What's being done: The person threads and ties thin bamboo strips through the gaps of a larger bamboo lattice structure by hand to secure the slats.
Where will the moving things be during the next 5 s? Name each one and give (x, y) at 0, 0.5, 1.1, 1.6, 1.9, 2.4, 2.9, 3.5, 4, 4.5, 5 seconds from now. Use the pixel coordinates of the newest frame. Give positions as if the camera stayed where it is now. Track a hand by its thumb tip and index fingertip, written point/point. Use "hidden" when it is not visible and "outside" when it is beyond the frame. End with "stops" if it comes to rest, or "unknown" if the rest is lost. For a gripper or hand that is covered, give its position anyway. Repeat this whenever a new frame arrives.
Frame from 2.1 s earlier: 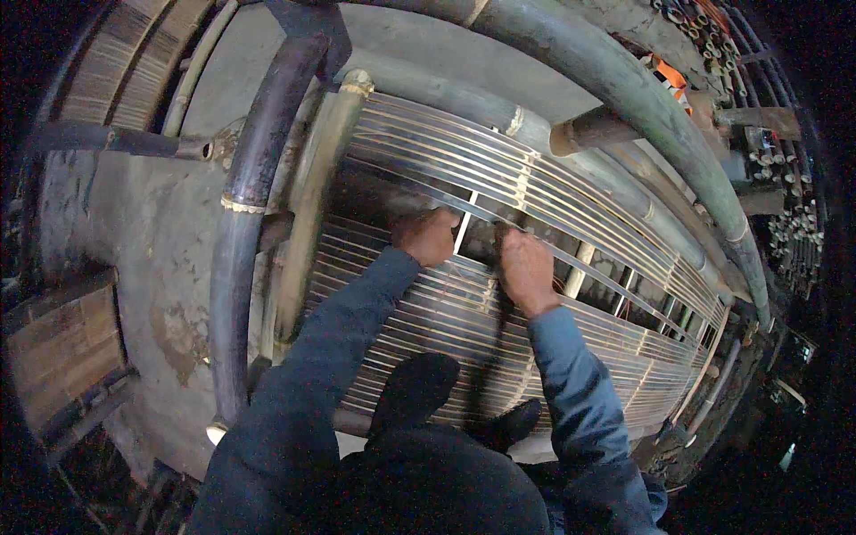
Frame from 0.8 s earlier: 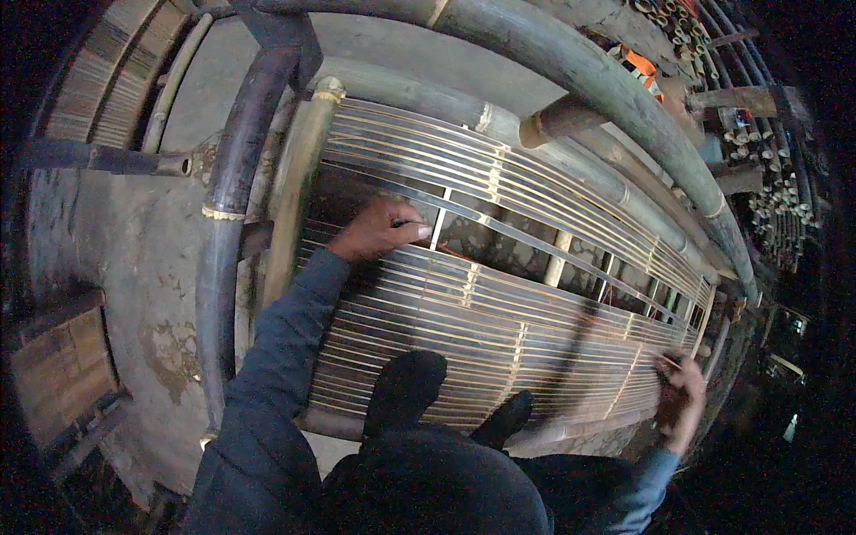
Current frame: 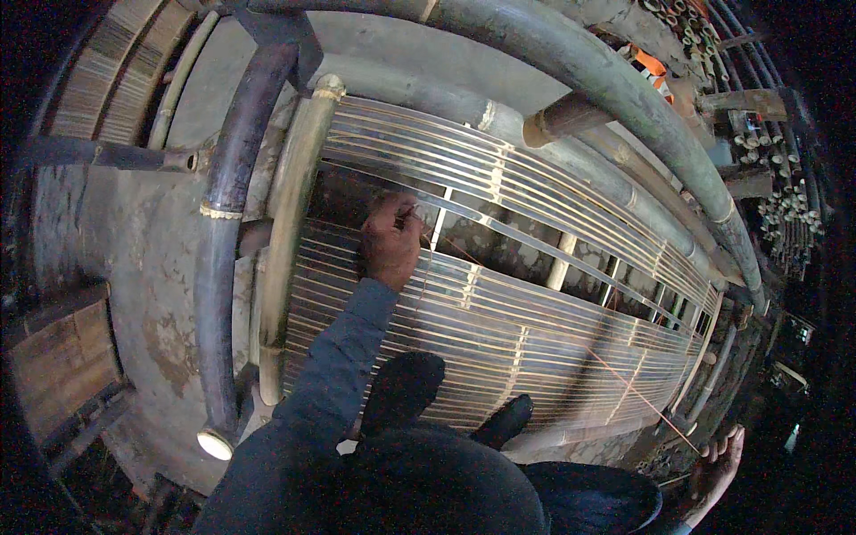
thin orange binding string: (595, 356) (580, 383) hidden hidden hidden (457, 235) (561, 295) (587, 388) (609, 391) (619, 398) (603, 389)
long thin bamboo slat: (498, 225) (498, 225) (482, 255) (479, 259) (468, 257) (468, 257) (468, 257) (468, 257) (468, 257) hidden hidden
left hand: (423, 221)/(418, 205) (495, 321)/(484, 315) (431, 254)/(423, 237) (430, 232)/(421, 233) (437, 223)/(437, 214) (438, 224)/(439, 222) (431, 233)/(434, 228) (417, 220)/(425, 193) (428, 216)/(420, 171) (435, 194)/(422, 174) (443, 188)/(427, 181)
right hand: (740, 432)/(734, 430) (709, 466)/(706, 458) (735, 428)/(737, 416) (549, 279)/(541, 239) (470, 237)/(471, 220) (474, 237)/(457, 217) (671, 360)/(667, 338) (695, 468)/(692, 467) (713, 441)/(709, 441) (711, 447)/(703, 450) (702, 456)/(701, 450)

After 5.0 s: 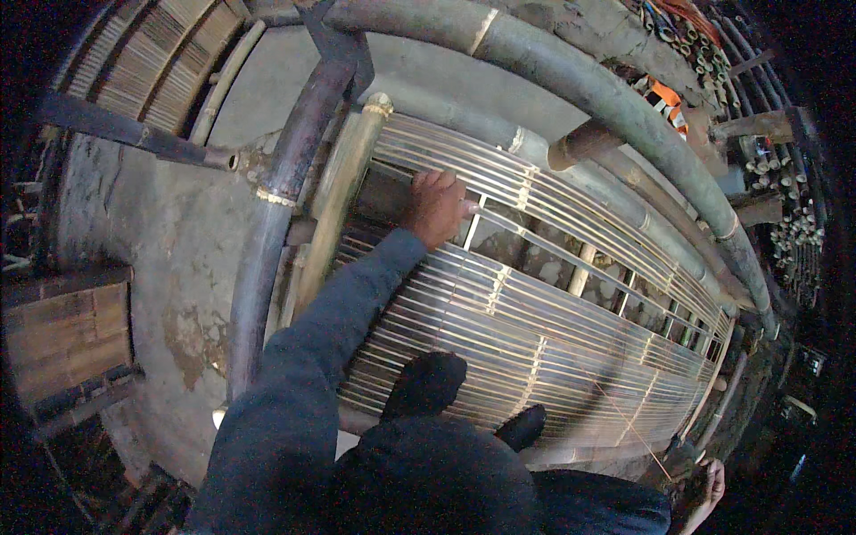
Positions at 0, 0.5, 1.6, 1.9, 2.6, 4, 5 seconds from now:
thin orange binding string: (615, 404) (615, 404) (612, 401) (607, 398) hidden (517, 257) (613, 429)
long thin bamboo slat: (519, 230) (516, 265) (509, 261) (509, 261) (509, 261) hidden hidden
left hand: (474, 205)/(460, 198) (469, 243)/(457, 243) (474, 237)/(478, 229) (461, 235)/(459, 230) (453, 241)/(451, 236) (461, 243)/(459, 238) (457, 225)/(453, 175)
right hand: (711, 467)/(710, 462) (719, 460)/(709, 466) (721, 447)/(710, 453) (715, 446)/(703, 456) (612, 329)/(606, 281) (604, 293)/(589, 285) (682, 461)/(670, 465)

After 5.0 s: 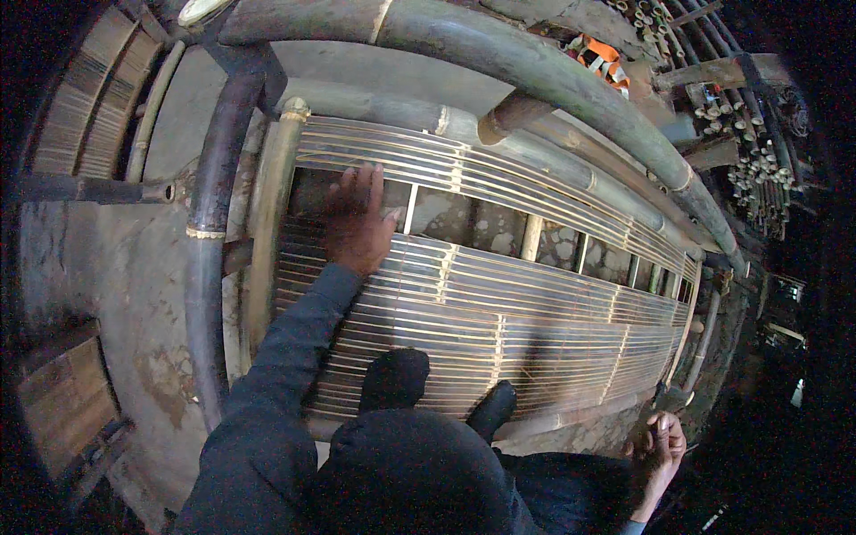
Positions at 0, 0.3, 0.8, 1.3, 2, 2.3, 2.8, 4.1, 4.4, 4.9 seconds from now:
thin orange binding string: (588, 395) (582, 402) hidden hidden (416, 218) (507, 238) hidden (581, 392) (556, 392) hidden
long thin bamboo slat: (455, 189) (451, 237) (457, 239) (477, 238) stops
left hand: (392, 216)/(379, 167) (379, 230)/(371, 208) (395, 227)/(391, 226) (397, 214)/(398, 206) (408, 212)/(404, 210) (406, 219)/(398, 218) (455, 269)/(472, 228) (456, 285)/(458, 262) (440, 308)/(422, 303) (339, 388)/(336, 374)
right hand: (666, 417)/(654, 422) (659, 399)/(645, 405) (569, 295)/(580, 257) (454, 227)/(457, 211) (415, 224)/(409, 216) (596, 275)/(593, 275) (698, 422)/(687, 424) (678, 429)/(664, 439) (678, 433)/(662, 444) (623, 384)/(618, 379)

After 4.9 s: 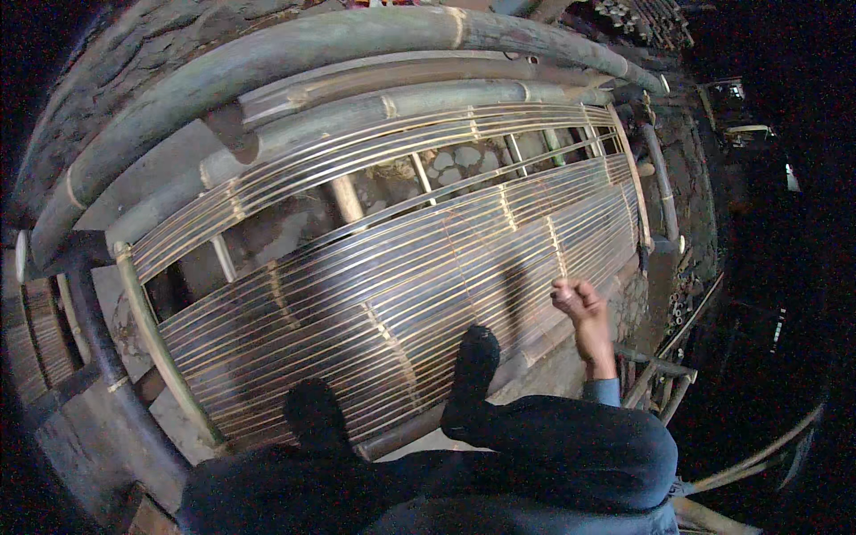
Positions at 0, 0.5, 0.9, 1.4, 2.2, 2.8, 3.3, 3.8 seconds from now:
thin orange binding string: (461, 274) (546, 332) (595, 279) (553, 291) (451, 208) (437, 215) (457, 234) (427, 240)
left hand: (287, 436)/(277, 426) (303, 371)/(292, 336) (495, 259)/(487, 237) (504, 267)/(488, 263) (425, 212)/(422, 210) (422, 212)/(427, 216) (412, 215)/(405, 212) (411, 205)/(408, 208)
right hand: (565, 292)/(560, 289) (556, 344)/(559, 342) (663, 311)/(659, 309) (651, 312)/(648, 318) (493, 203)/(485, 196) (464, 197)/(460, 194) (463, 223)/(449, 218) (417, 220)/(414, 214)

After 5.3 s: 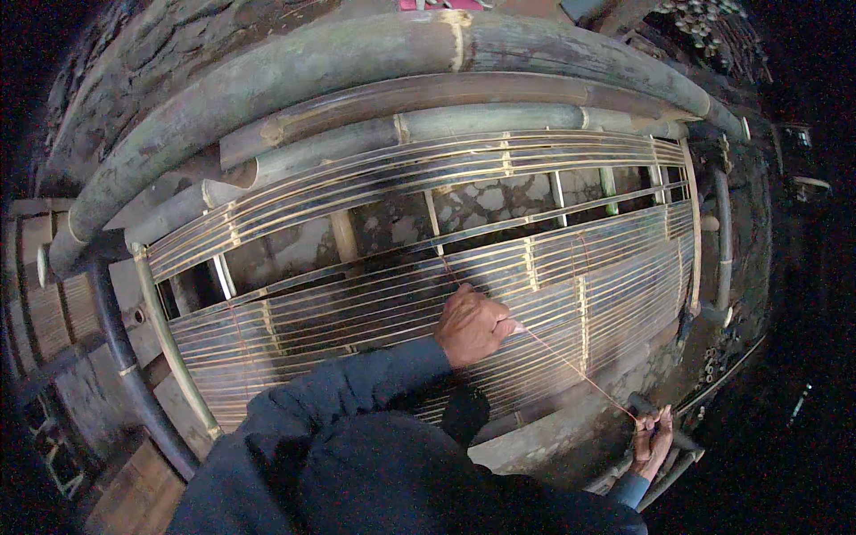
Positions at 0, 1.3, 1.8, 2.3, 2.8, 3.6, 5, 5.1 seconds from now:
thin orange binding string: (562, 358) (459, 236) (451, 230) (513, 271) hidden hidden hidden hidden
thin orange binding string: (584, 254) (584, 254) (584, 254) hidden hidden hidden (669, 346) (664, 346)
left hand: (515, 327)/(499, 327) (430, 226)/(426, 216) (423, 229)/(425, 231) (465, 262)/(475, 250) (465, 292)/(478, 266) (471, 297)/(494, 281) (588, 273)/(592, 241) (588, 283)/(583, 267)
right hand: (670, 411)/(662, 417) (481, 221)/(475, 209) (473, 225)/(466, 220) (538, 300)/(538, 297) (589, 433)/(584, 434) (581, 379)/(597, 369) (719, 350)/(710, 356) (713, 357)/(704, 364)

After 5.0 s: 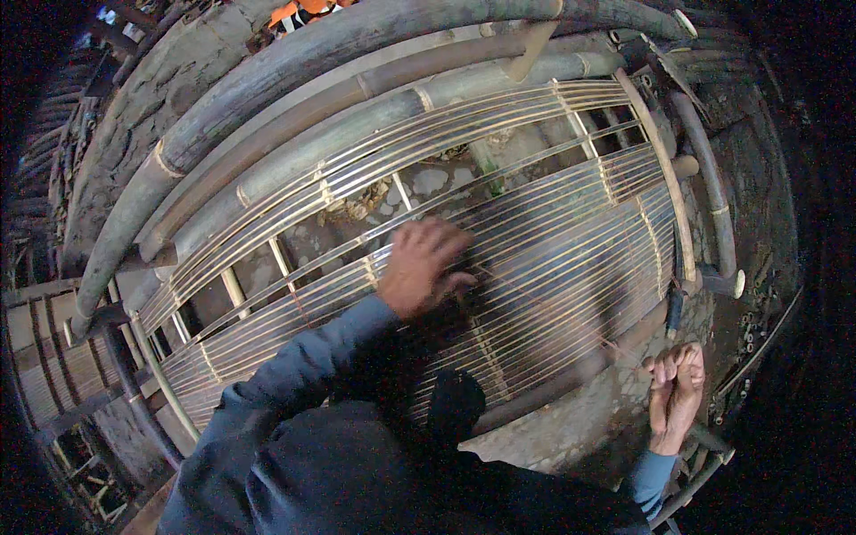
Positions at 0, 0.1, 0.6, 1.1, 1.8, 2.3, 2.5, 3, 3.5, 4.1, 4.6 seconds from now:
thin orange binding string: (618, 352) (609, 352) (568, 335) (440, 226) (448, 237) (445, 252) (441, 262) (421, 248) (557, 270) (586, 348) (457, 234)
left hand: (464, 276)/(458, 237) (477, 287)/(469, 269) (427, 266)/(422, 245) (407, 231)/(414, 227) (418, 224)/(430, 228) (407, 219)/(420, 229) (391, 216)/(414, 228) (388, 215)/(408, 229) (417, 251)/(416, 220) (406, 246)/(401, 223) (417, 222)/(410, 222)
right hand: (695, 353)/(683, 363) (685, 365)/(674, 375) (615, 334)/(607, 325) (488, 220)/(469, 207) (457, 219)/(454, 214) (455, 244)/(443, 237) (423, 250)/(424, 231) (409, 245)/(408, 243) (600, 270)/(594, 264) (731, 396)/(721, 403) (538, 256)/(527, 233)

